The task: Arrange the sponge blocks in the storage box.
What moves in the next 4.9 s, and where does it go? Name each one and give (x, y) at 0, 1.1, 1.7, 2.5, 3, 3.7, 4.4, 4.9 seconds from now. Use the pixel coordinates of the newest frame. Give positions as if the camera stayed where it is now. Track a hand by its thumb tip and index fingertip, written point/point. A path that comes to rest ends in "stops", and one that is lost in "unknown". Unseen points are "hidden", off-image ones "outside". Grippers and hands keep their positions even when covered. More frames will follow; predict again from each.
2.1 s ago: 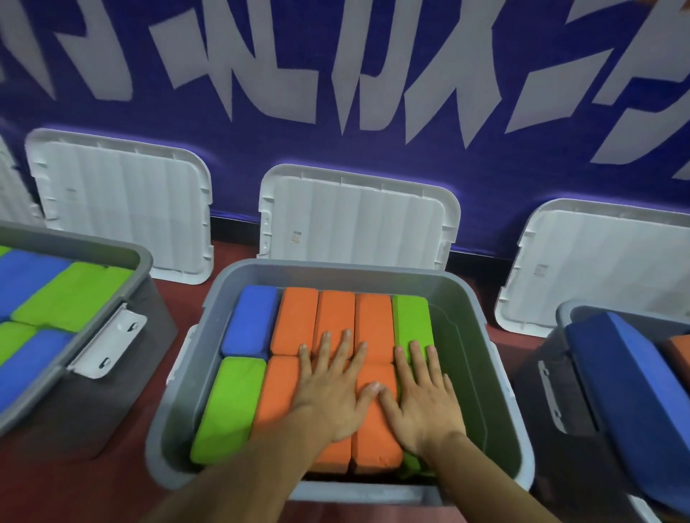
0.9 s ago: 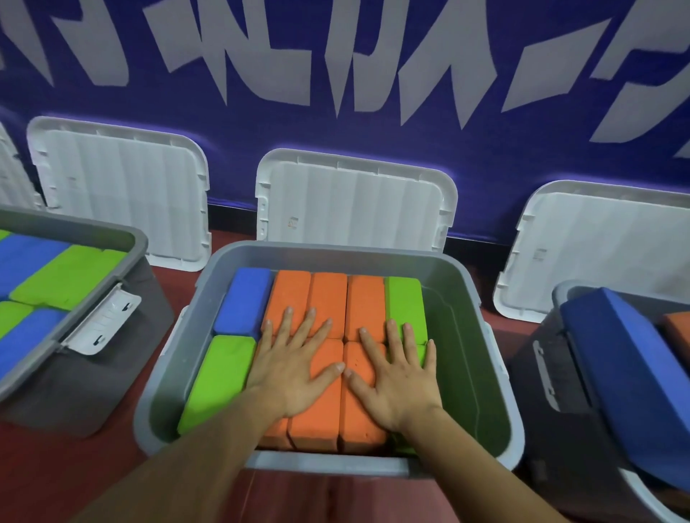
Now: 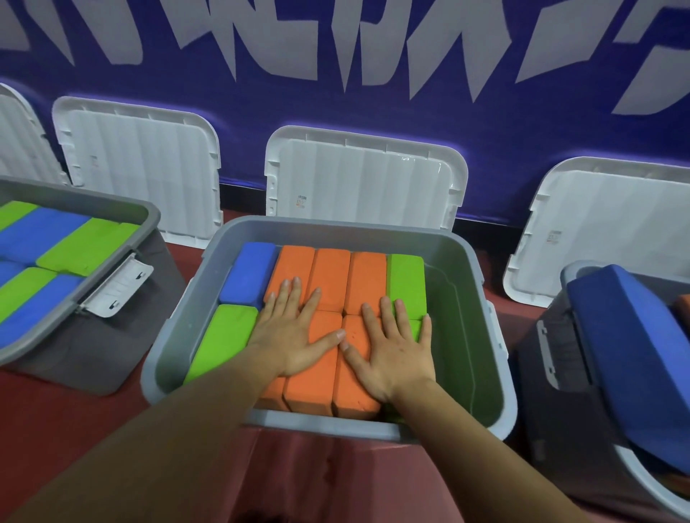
blue sponge block: (636, 356) (636, 356) (636, 356) (556, 309) (390, 481) outside stops
orange sponge block: (684, 311) (684, 311) (684, 311) outside outside outside outside outside
left hand: (341, 333)/(317, 284) (344, 316)/(328, 283) outside outside outside outside outside outside
right hand: (345, 340)/(367, 300) (370, 328)/(377, 292) outside outside outside outside outside outside

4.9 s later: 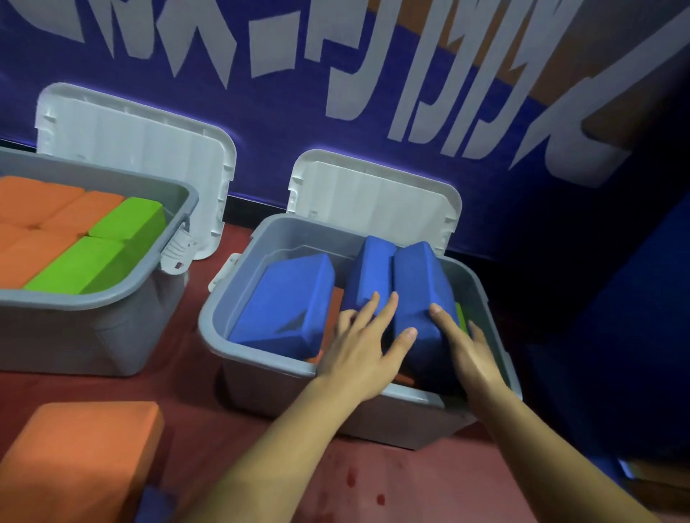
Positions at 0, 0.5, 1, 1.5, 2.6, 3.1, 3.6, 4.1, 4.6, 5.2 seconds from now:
blue sponge block: (424, 307) (310, 266) outside outside outside outside outside outside hidden hidden
blue sponge block with dark corner mark: (286, 305) (286, 305) (286, 305) (286, 305) (172, 261) (40, 482) outside outside outside hidden
blue sponge block: (369, 278) (369, 278) (369, 278) (369, 278) (369, 278) (369, 278) (369, 278) (372, 292) (176, 318) outside
left hand: (411, 330)/(394, 291) (282, 241)/(270, 223) (24, 397)/(43, 348) (155, 330)/(148, 337) (100, 250)/(94, 206) (28, 350)/outside (298, 321)/(281, 304) (322, 296)/(311, 292) (117, 216)/(64, 190) (124, 251)/(104, 234)
right hand: (430, 306)/(460, 316) (321, 264)/(378, 249) outside/(96, 387) (233, 331)/(253, 314) (225, 290)/(224, 247) (71, 432)/(120, 402) (334, 321)/(351, 303) (352, 302)/(383, 271) (167, 347)/(209, 267) (234, 313)/(260, 292)

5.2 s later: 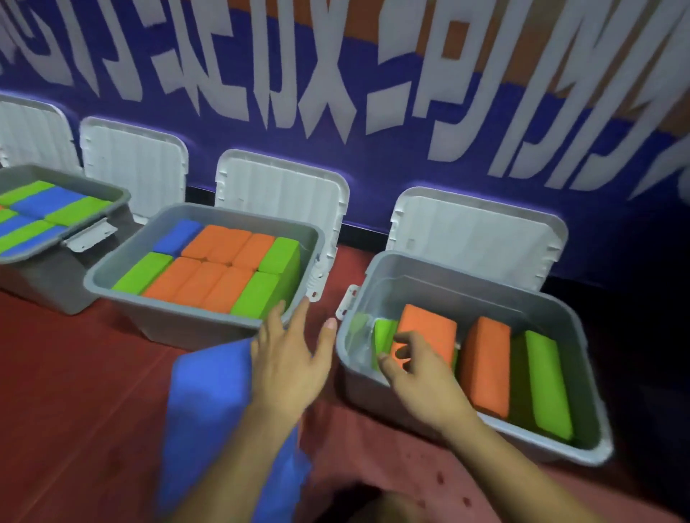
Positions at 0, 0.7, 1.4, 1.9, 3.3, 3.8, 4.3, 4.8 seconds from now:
orange sponge block: (426, 336) (431, 342) (323, 318) (261, 374) hidden (218, 342) stops
green sponge block: (384, 336) (384, 336) (384, 336) (384, 336) (413, 353) (426, 310) (409, 302) (422, 283)
left hand: (330, 323)/(307, 300) (435, 341)/(411, 325) (331, 305)/(300, 271) (251, 357)/(221, 319) (416, 323)/(392, 310) (432, 270)/(429, 284) (406, 284)/(412, 277) (438, 285)/(435, 274)
right hand: (380, 357)/(393, 339) (427, 357)/(453, 351) (331, 319)/(362, 284) (281, 369)/(301, 329) (434, 324)/(434, 341) (428, 301)/(424, 301) (406, 302)/(411, 295) (467, 303)/(469, 298)

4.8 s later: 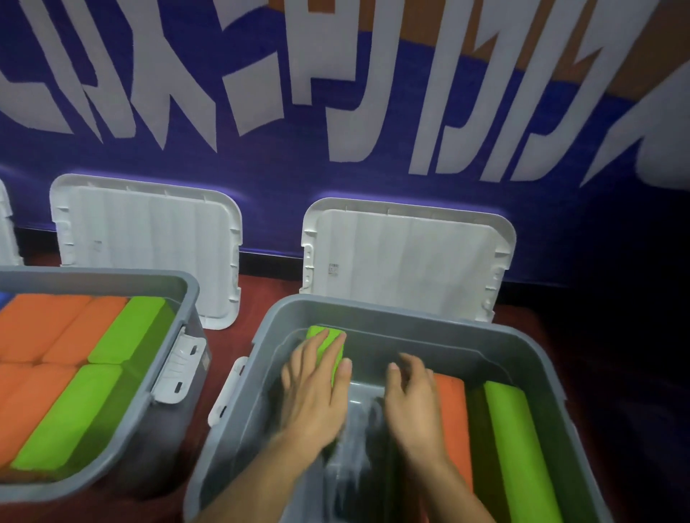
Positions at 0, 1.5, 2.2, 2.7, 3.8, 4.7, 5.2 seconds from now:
orange sponge block: (451, 426) (300, 478) (301, 446) (297, 461) (285, 459) stops
green sponge block: (326, 350) hidden (313, 364) stops
green sponge block: (515, 451) (515, 451) (515, 451) (515, 451) (495, 466) (394, 408) (359, 372)
left hand: (342, 360)/(342, 333) (268, 379)/(288, 363) (285, 431)/(290, 395) (288, 418)/(288, 403) (456, 444)/(430, 389) (389, 366)/(383, 369) (349, 375)/(344, 365)
right hand: (394, 368)/(397, 356) (279, 425)/(338, 360) (297, 442)/(333, 404) (310, 441)/(330, 414) (528, 471)/(541, 442) (410, 378)/(413, 375) (355, 376)/(370, 365)

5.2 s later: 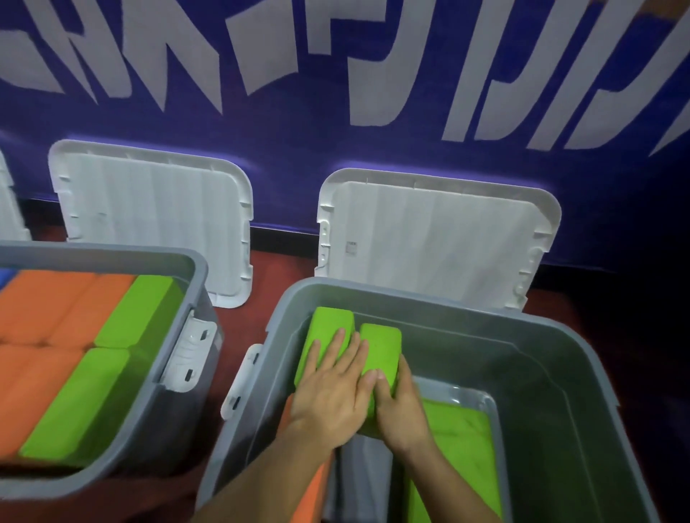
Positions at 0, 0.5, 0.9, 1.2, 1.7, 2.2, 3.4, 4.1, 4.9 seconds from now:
green sponge block: (377, 361) (387, 358) (424, 376) (424, 376) (407, 364) (382, 358) (381, 368) stops
green sponge block: (458, 458) (458, 458) (458, 458) (458, 458) (458, 458) (458, 458) (460, 483) outside outside
left hand: (370, 369)/(362, 355) (408, 392)/(402, 358) (488, 454)/(463, 441) (443, 418)/(429, 405) (416, 404)/(407, 364) (390, 397)/(383, 363) (466, 451)/(441, 413) (588, 438)/(502, 375) (353, 427)/(354, 416)
right hand: (375, 369)/(390, 354) (453, 396)/(461, 382) (501, 443)/(506, 442) (469, 407)/(458, 400) (439, 395)/(435, 383) (384, 395)/(395, 365) (488, 441)/(489, 459) (576, 462)/(544, 479) (374, 449)/(388, 445)

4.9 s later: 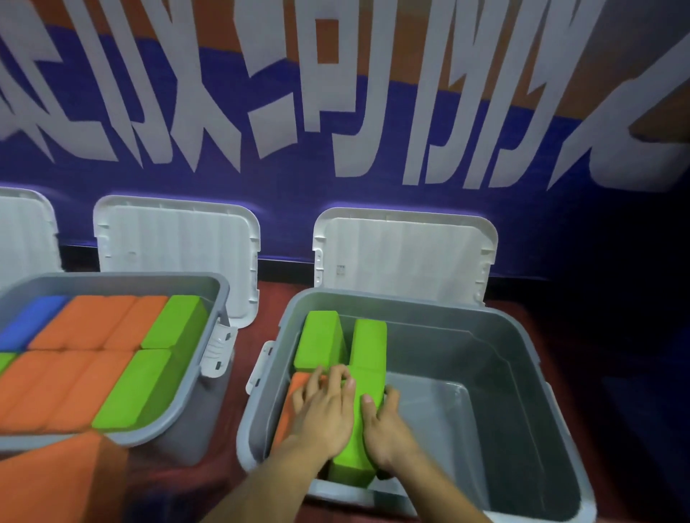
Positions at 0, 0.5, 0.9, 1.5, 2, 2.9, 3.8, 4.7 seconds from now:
orange sponge block: (59, 480) (59, 480) (59, 480) (59, 480) (59, 480) (59, 480) (59, 480) (193, 447)
green sponge block: (358, 426) (348, 426) (345, 425) (350, 424) (345, 437) stops
left hand: (349, 378)/(349, 375) (349, 393)/(337, 390) (330, 368)/(324, 343) (338, 363)/(330, 341) (335, 364)/(330, 340) (344, 374)/(334, 342) (211, 402)/(217, 348) (104, 420)/(80, 335)
right hand: (365, 396)/(375, 398) (348, 400)/(363, 408) (366, 378)/(382, 357) (364, 372)/(385, 355) (352, 377)/(371, 353) (347, 379)/(356, 352) (229, 392)/(250, 357) (224, 358)/(239, 349)

